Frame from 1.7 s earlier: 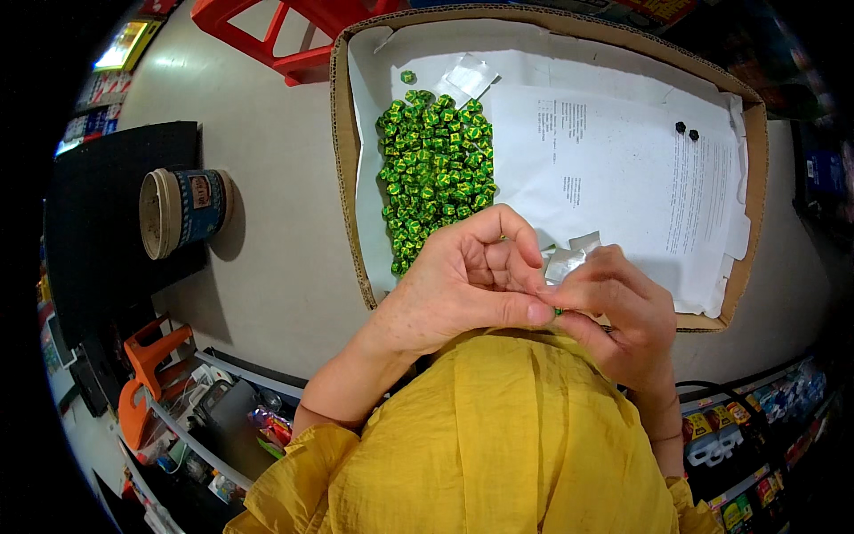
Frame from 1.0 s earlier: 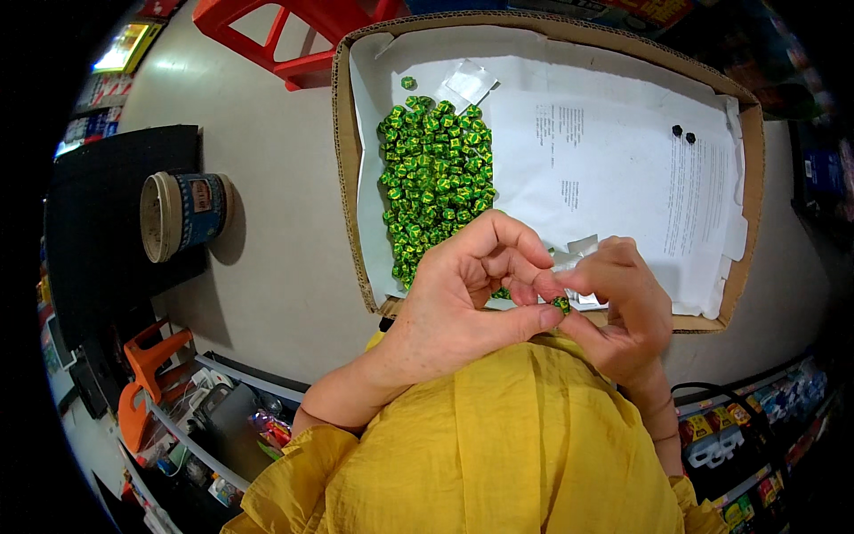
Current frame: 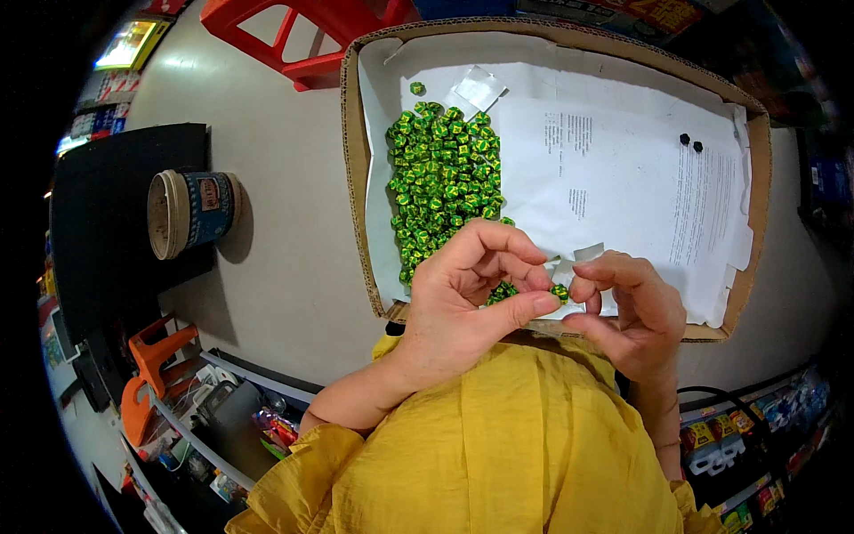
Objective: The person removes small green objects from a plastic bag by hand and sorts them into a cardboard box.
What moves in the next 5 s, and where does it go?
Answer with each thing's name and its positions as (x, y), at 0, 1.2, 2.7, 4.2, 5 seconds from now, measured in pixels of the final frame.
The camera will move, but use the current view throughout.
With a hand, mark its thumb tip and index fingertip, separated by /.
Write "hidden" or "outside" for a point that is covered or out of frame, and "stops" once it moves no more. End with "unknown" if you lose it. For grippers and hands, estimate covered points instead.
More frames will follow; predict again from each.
small black pellet: (698, 146) (698, 146) (698, 146) (585, 276) (571, 287)
left hand: (549, 303)/(536, 256) (541, 302)/(546, 271) (565, 277)/(567, 252) (565, 275)/(566, 252) (562, 283)/(552, 247)
right hand: (562, 318)/(578, 273) (572, 304)/(570, 288) (705, 179)/(704, 172) (593, 289)/(602, 274) (594, 320)/(602, 296)

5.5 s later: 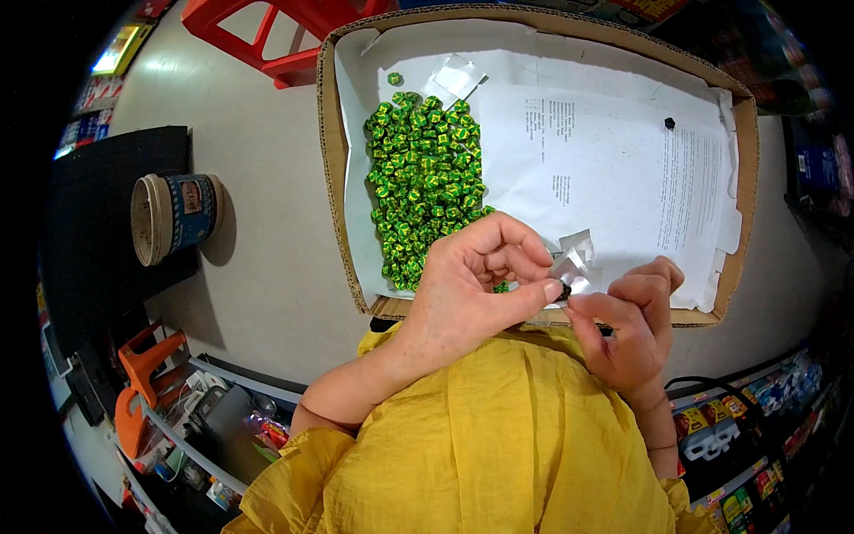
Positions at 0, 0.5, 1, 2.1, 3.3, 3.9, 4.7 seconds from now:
green and silver foil wrapper: (570, 279) (573, 285) (580, 290) (564, 299) (577, 273) (551, 251) (562, 273)
left hand: (554, 291)/(541, 258) (556, 303)/(545, 271) (557, 316)/(547, 261) (546, 301)/(550, 282) (560, 291)/(528, 247) (539, 259)/(502, 230) (548, 290)/(523, 237)
right hand: (576, 315)/(583, 308) (576, 306)/(594, 300) (576, 313)/(603, 269) (582, 333)/(579, 316) (587, 282)/(598, 265) (553, 288)/(557, 261) (563, 285)/(575, 271)

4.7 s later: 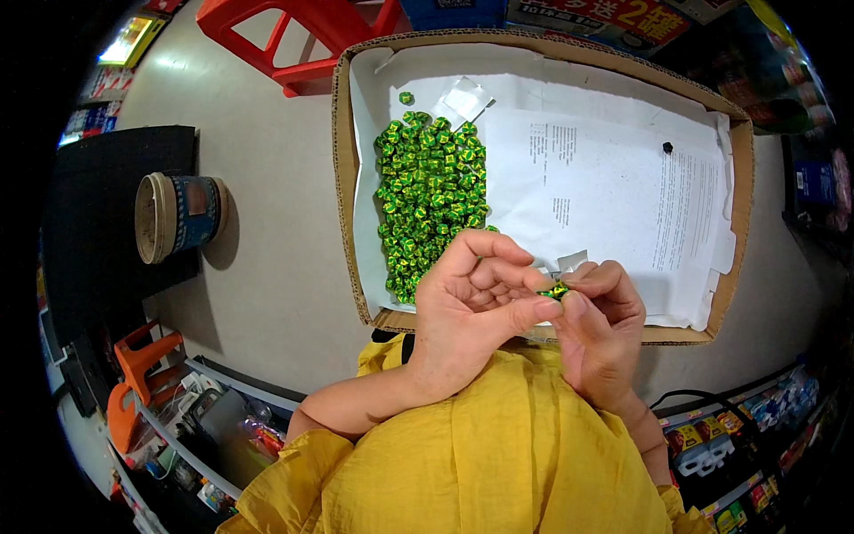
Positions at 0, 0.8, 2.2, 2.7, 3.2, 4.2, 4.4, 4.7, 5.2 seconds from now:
green and silver foil wrapper: (556, 291) (559, 313) (558, 318) (553, 319) (548, 301) (551, 331) (550, 326) (535, 312) (532, 320)
left hand: (543, 307)/(521, 257) (538, 327)/(542, 300) (543, 314)/(539, 303) (545, 330)/(544, 305) (536, 300)/(533, 290) (533, 326)/(518, 271) (542, 336)/(526, 280) (537, 326)/(524, 276) (528, 327)/(512, 267)
right hand: (557, 302)/(569, 289) (564, 322)/(565, 297) (553, 327)/(566, 310) (565, 307)/(556, 305) (541, 314)/(558, 298) (543, 335)/(555, 312) (544, 330)/(562, 317) (540, 318)/(552, 307) (546, 328)/(545, 310)

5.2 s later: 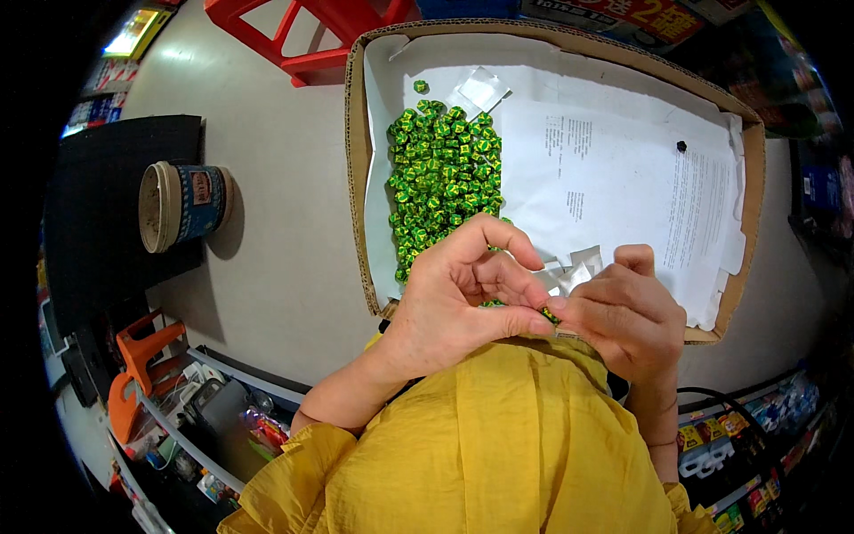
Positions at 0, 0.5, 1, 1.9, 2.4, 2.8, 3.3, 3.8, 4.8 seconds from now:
small black pellet: (681, 147) (681, 147) (681, 147) (681, 147) (658, 194) (604, 270) (572, 287) (572, 285) hidden
green and silver foil wrapper: hidden hidden hidden hidden hidden (559, 257) (563, 282) (572, 271) (579, 297)
left hand: (545, 321)/(531, 260) (535, 306)/(531, 282) (550, 329)/(542, 275) (447, 174)/(454, 162) (539, 263)/(542, 253) (541, 263)/(545, 249) (562, 280)/(559, 263) (567, 287)/(562, 255) (564, 314)/(560, 257)
right hand: (562, 324)/(564, 305) (559, 323)/(573, 291) (560, 319)/(576, 297) (700, 159)/(698, 153) (660, 201)/(661, 192) (603, 281)/(612, 269) (572, 301)/(587, 285) (572, 299)/(586, 281) (573, 313)/(583, 310)

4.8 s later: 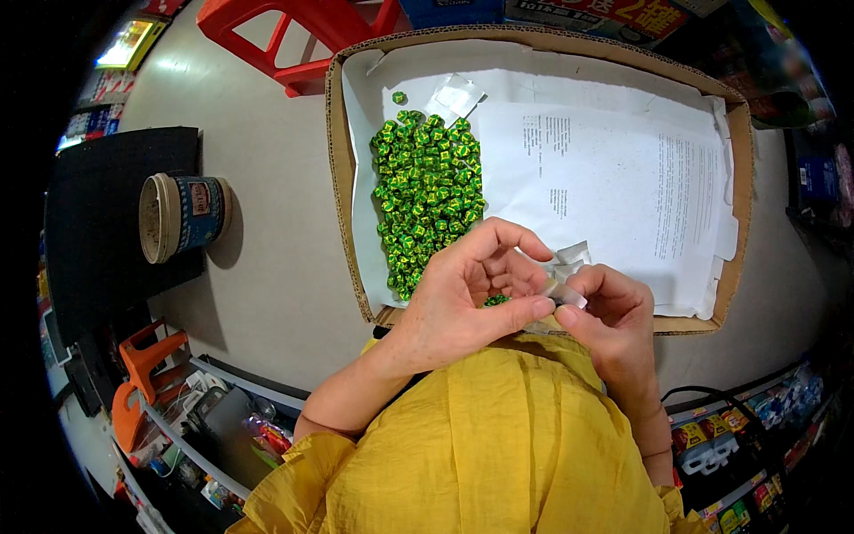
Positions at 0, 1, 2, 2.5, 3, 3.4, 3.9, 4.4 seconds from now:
green and silver foil wrapper: (562, 295) (552, 311) (550, 323) (537, 329) (542, 338) (558, 336) (553, 320) (561, 311)
left hand: (547, 313)/(541, 256) (539, 318)/(530, 263) (541, 348)/(537, 286) (531, 344)/(532, 283) (532, 341)/(534, 288) (535, 344)/(532, 330) (536, 332)/(515, 286) (551, 331)/(536, 273)
right hand: (557, 311)/(567, 308) (568, 337)/(565, 345) (553, 337)/(563, 327) (551, 336)/(555, 318) (570, 354)/(559, 340) (572, 358)/(562, 367) (572, 359)/(578, 357) (561, 328)/(581, 311)

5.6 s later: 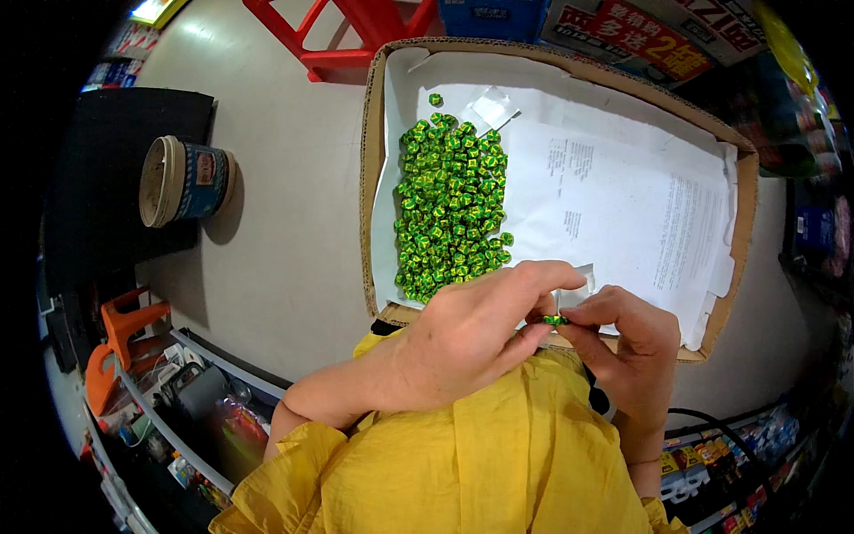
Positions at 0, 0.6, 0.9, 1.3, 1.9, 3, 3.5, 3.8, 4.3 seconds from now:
green and silver foil wrapper: (554, 320) (560, 324) (567, 333) (558, 339) (567, 348) (558, 327) (551, 348) (549, 358) (543, 325)
left hand: (542, 331)/(567, 273) (543, 338)/(542, 279) (548, 350)/(545, 291) (536, 349)/(544, 302) (553, 364)/(559, 339) (547, 329)/(543, 316) (544, 360)/(543, 332) (542, 361)/(544, 317) (531, 323)/(537, 313)
right hand: (565, 334)/(580, 320) (567, 336)/(574, 315) (572, 337)/(581, 317) (574, 345)/(573, 329) (570, 362)/(578, 355) (560, 327)/(563, 328) (558, 339)/(558, 342) (555, 351)/(559, 358) (545, 347)/(561, 324)

